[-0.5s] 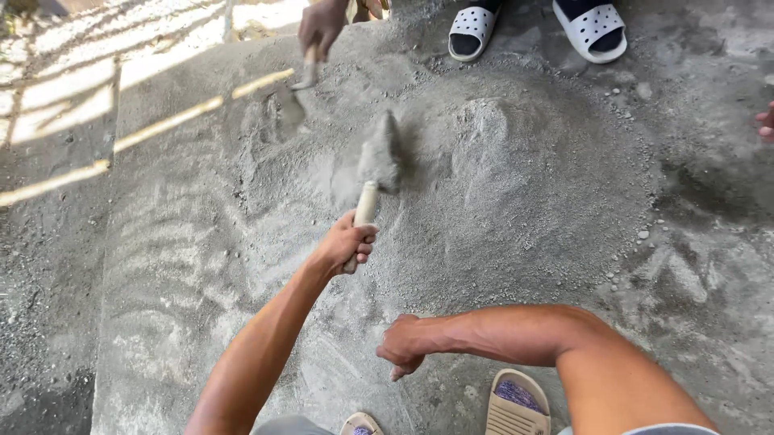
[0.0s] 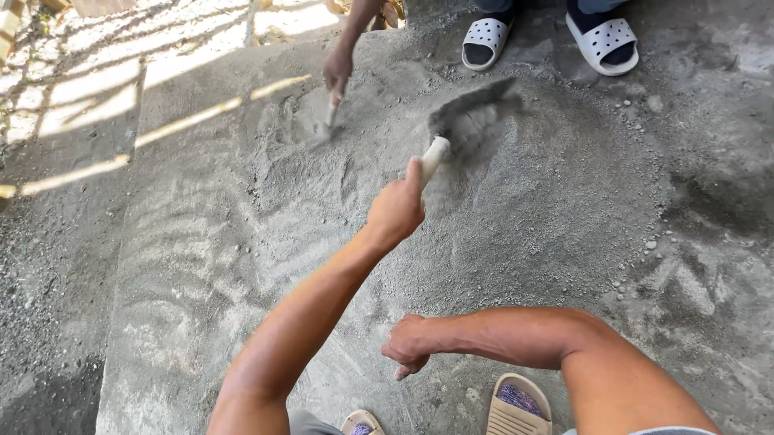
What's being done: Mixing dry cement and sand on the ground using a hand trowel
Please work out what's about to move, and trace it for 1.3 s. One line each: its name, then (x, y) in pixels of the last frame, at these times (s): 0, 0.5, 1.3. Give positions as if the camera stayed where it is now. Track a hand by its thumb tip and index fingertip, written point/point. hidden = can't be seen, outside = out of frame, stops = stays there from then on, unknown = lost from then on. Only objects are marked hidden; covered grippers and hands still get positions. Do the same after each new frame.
hand trowel with pale handle: (444, 133) (314, 229) (269, 177)
left hand: (412, 201)/(416, 166) (308, 282)/(301, 274) (273, 213)/(267, 205)
right hand: (398, 380)/(402, 353) (407, 363)/(404, 347) (417, 347)/(419, 330)

